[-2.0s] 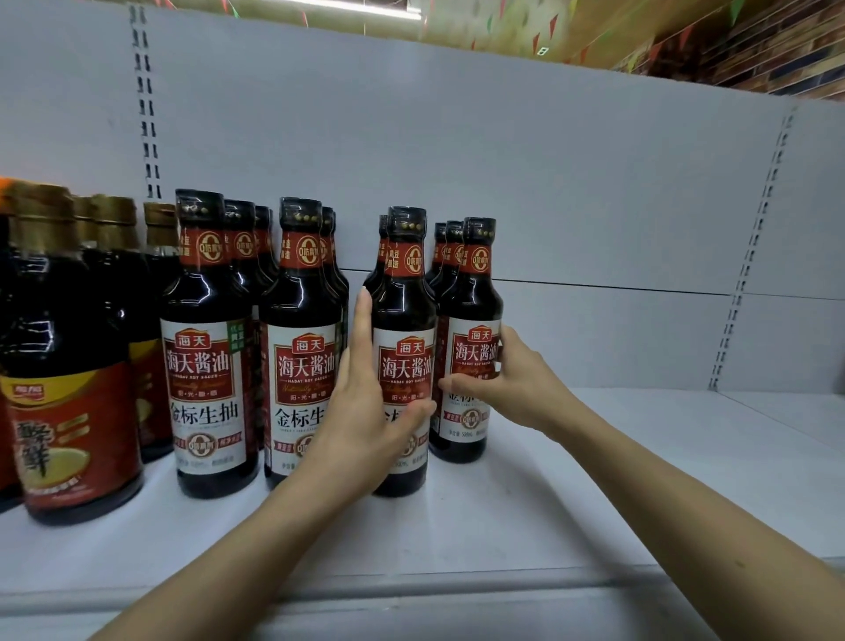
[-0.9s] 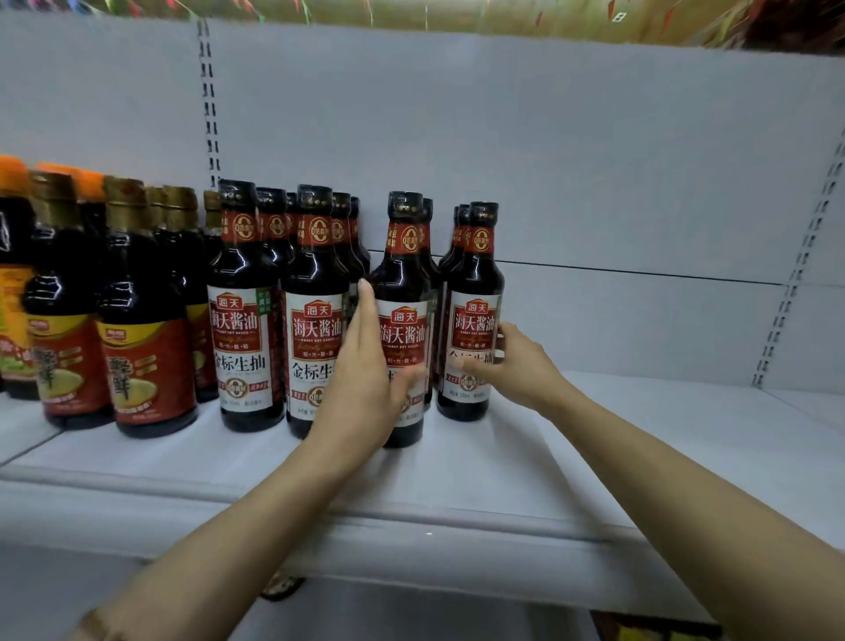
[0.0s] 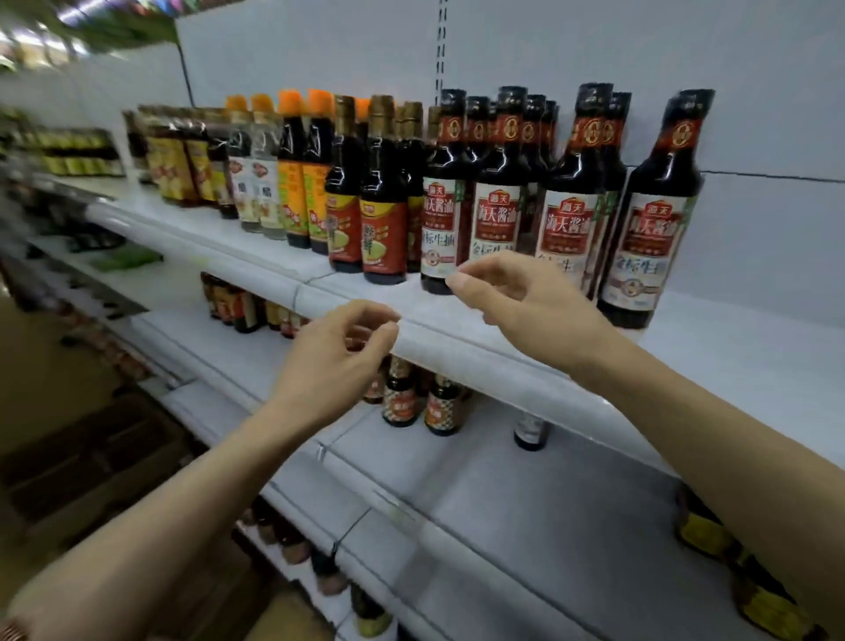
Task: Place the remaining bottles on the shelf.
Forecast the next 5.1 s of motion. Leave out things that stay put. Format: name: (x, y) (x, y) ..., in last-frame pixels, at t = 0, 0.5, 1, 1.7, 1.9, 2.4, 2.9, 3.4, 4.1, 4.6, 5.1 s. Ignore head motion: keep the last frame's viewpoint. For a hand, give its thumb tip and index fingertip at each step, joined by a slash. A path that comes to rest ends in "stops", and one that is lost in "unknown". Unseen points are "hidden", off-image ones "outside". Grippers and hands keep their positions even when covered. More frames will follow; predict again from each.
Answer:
gold-capped soy sauce bottle with yellow label: hidden hidden hidden (109, 527) (109, 527) (109, 527) (109, 527) (109, 527) (111, 522) (56, 493) outside
gold-capped soy sauce bottle with yellow label: hidden hidden hidden (127, 539) (127, 539) (127, 539) (127, 539) (127, 539) (130, 534) (90, 492) (48, 384)
left hand: (394, 320)/(403, 319) (98, 343)/(110, 342) outside outside outside (25, 414)/(45, 406) (66, 492)/(84, 479) (92, 514)/(106, 493) (117, 520)/(116, 523) (77, 482)/(73, 484) (24, 370)/(18, 377)
right hand: (447, 269)/(444, 276) (102, 274)/(114, 285) outside outside outside/(6, 307) (38, 383)/(60, 388) (63, 474)/(92, 465) (80, 516)/(118, 498) (109, 528)/(125, 518) (76, 481)/(83, 476) (33, 364)/(37, 365)

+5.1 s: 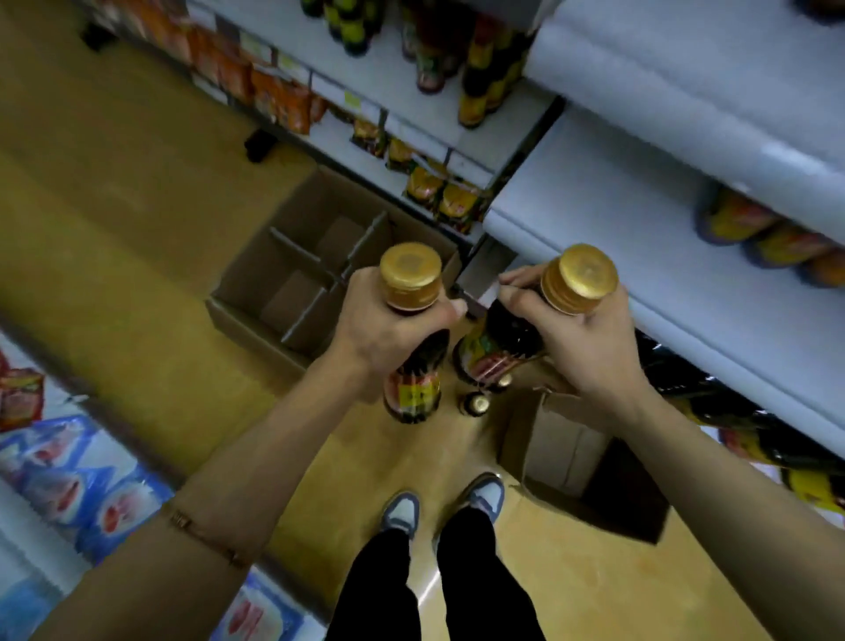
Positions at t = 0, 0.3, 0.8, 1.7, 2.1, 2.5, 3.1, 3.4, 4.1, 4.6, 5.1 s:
gold-capped soy sauce bottle with yellow label: (413, 344) (521, 396) hidden hidden hidden hidden hidden hidden hidden hidden hidden
gold-capped soy sauce bottle with yellow label: (523, 324) (739, 394) hidden hidden hidden hidden hidden hidden hidden hidden hidden
left hand: (461, 299)/(440, 312) (696, 323)/(611, 341) unknown
right hand: (505, 290)/(504, 286) (762, 328)/(784, 325) unknown

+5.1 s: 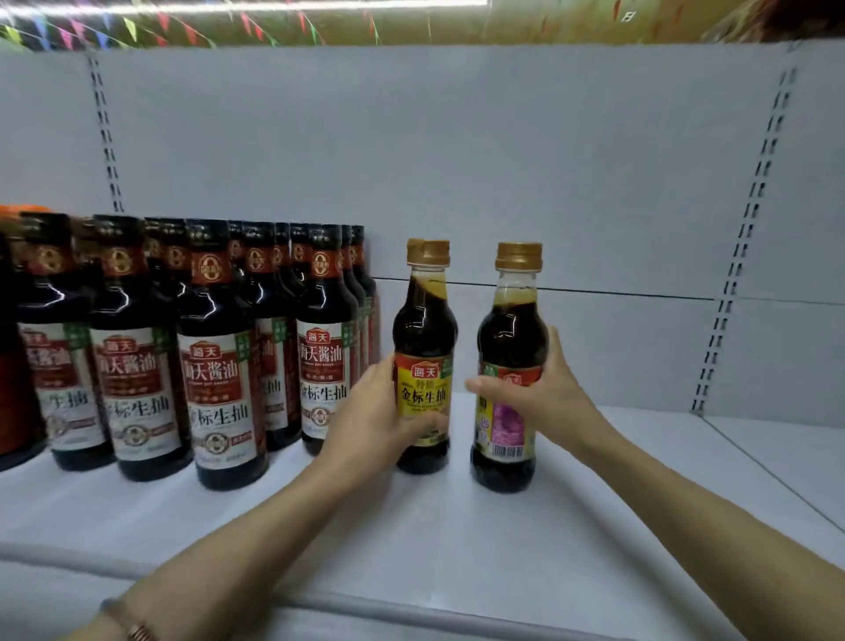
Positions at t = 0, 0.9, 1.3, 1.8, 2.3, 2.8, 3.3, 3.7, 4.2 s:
gold-capped soy sauce bottle with yellow label: (424, 359) (412, 325) (411, 323) (402, 317) stops
gold-capped soy sauce bottle with yellow label: (510, 370) (506, 363) (504, 363) (504, 364) (443, 379) (429, 367) (423, 355) (413, 341) (413, 335)
left hand: (453, 421)/(427, 364) (420, 363)/(389, 323) (415, 360)/(382, 315) (461, 429)/(448, 364) (465, 459)/(411, 346) (417, 439)/(422, 394) (423, 421)/(394, 367) (415, 423)/(389, 364) (412, 373)/(396, 330)
right hand: (465, 387)/(505, 322) (474, 378)/(500, 313) (471, 376)/(498, 313) (466, 378)/(492, 340) (438, 463)/(432, 409) (418, 470)/(436, 405) (412, 439)/(430, 412) (400, 420)/(425, 399) (404, 427)/(428, 395)

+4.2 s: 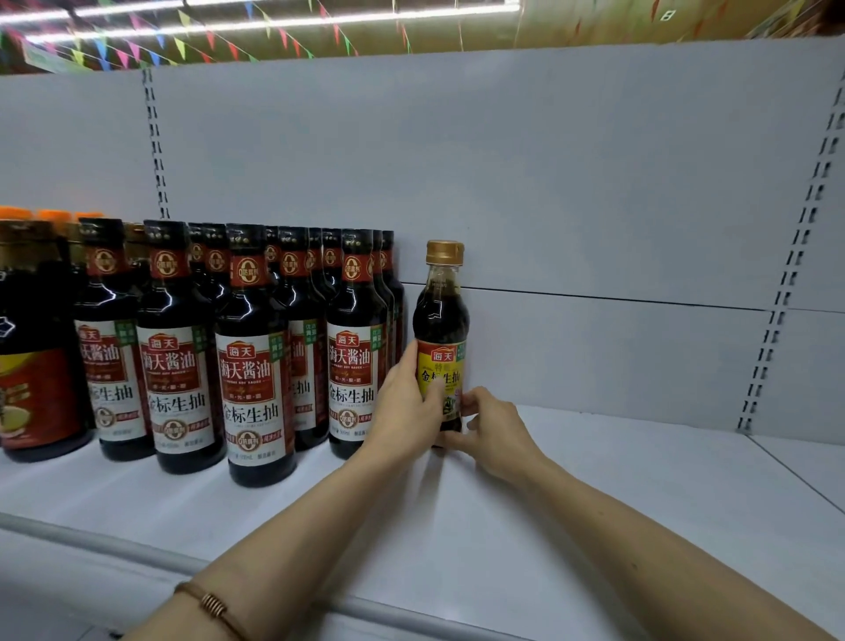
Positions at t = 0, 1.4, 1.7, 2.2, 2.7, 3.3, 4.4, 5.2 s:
left hand: (439, 378)/(424, 334) (428, 433)/(428, 362) (419, 424)/(430, 381) (245, 555)/(255, 532) unknown
right hand: (430, 433)/(454, 401) (436, 427)/(454, 402) (452, 412)/(455, 388) (249, 514)/(257, 480) unknown

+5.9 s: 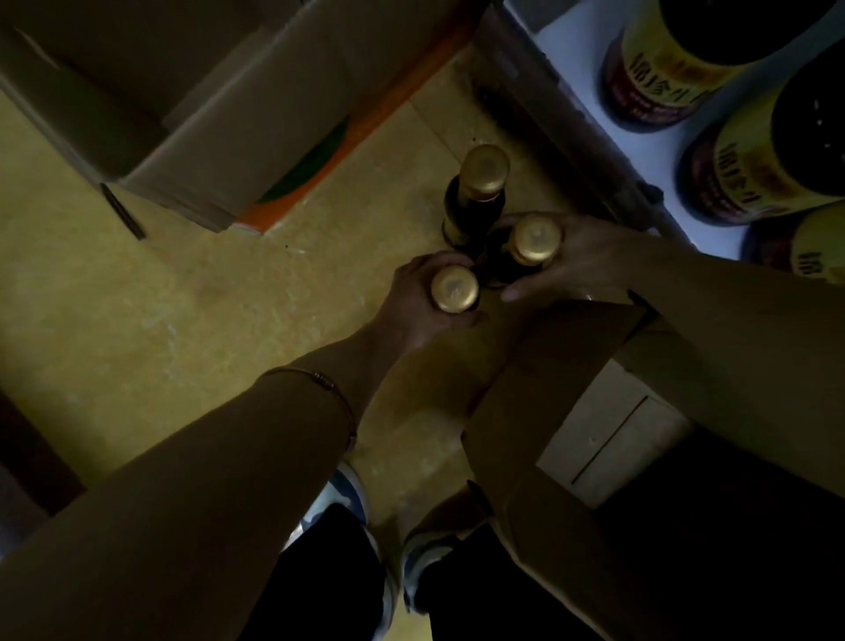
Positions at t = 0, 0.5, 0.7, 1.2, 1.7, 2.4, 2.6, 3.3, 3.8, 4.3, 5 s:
gold-capped soy sauce bottle with yellow label: (453, 291) (449, 284) (425, 285) hidden hidden hidden hidden hidden hidden hidden hidden
gold-capped soy sauce bottle with yellow label: (519, 250) (517, 258) (567, 256) hidden hidden hidden hidden hidden hidden hidden hidden
left hand: (492, 320)/(471, 264) (474, 307)/(454, 259) (476, 313)/(433, 256) unknown
right hand: (498, 296)/(497, 240) (484, 294)/(486, 239) (517, 261)/(525, 231) unknown

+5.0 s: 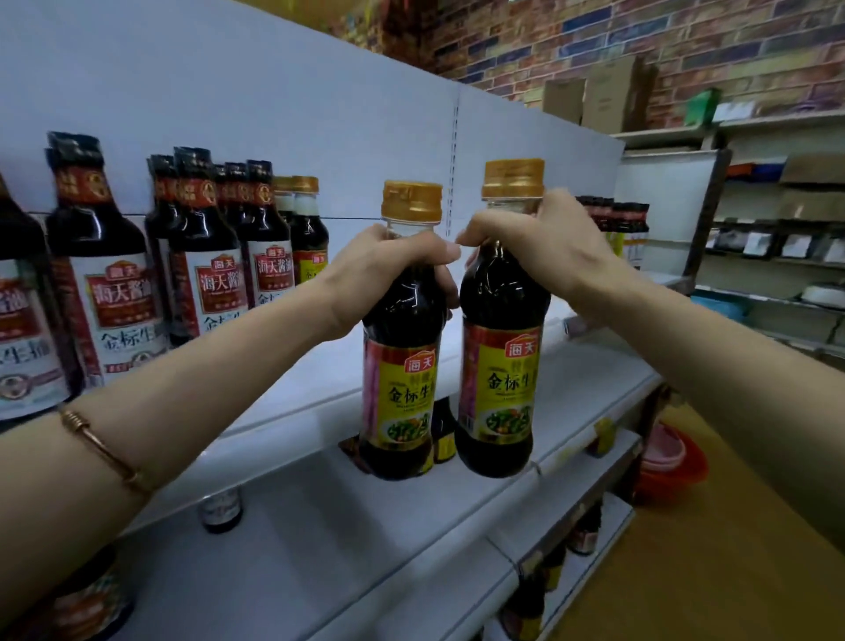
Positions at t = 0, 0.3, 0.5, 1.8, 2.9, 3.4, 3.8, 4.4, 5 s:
gold-capped soy sauce bottle with yellow label: (403, 334) (425, 271) (417, 247) (345, 274) (334, 266) (318, 263) (321, 260) (364, 247) hidden
gold-capped soy sauce bottle with yellow label: (503, 322) (497, 260) (485, 240) (416, 262) (417, 261) (417, 260) (416, 260) (404, 265) (358, 266)
left hand: (454, 258)/(451, 294) (457, 207)/(454, 240) (448, 184)/(445, 215) (364, 198)/(341, 208) (361, 311)/(333, 280) (344, 306)/(311, 279) (345, 302)/(311, 276) (432, 321)/(398, 286) (384, 330)/(343, 297)
right hand: (459, 229)/(471, 245) (464, 186)/(470, 196) (455, 172)/(465, 182) (396, 209)/(408, 224) (401, 240)/(407, 230) (400, 241)/(407, 228) (401, 240)/(405, 227) (401, 238)/(396, 232) (357, 259)/(353, 236)

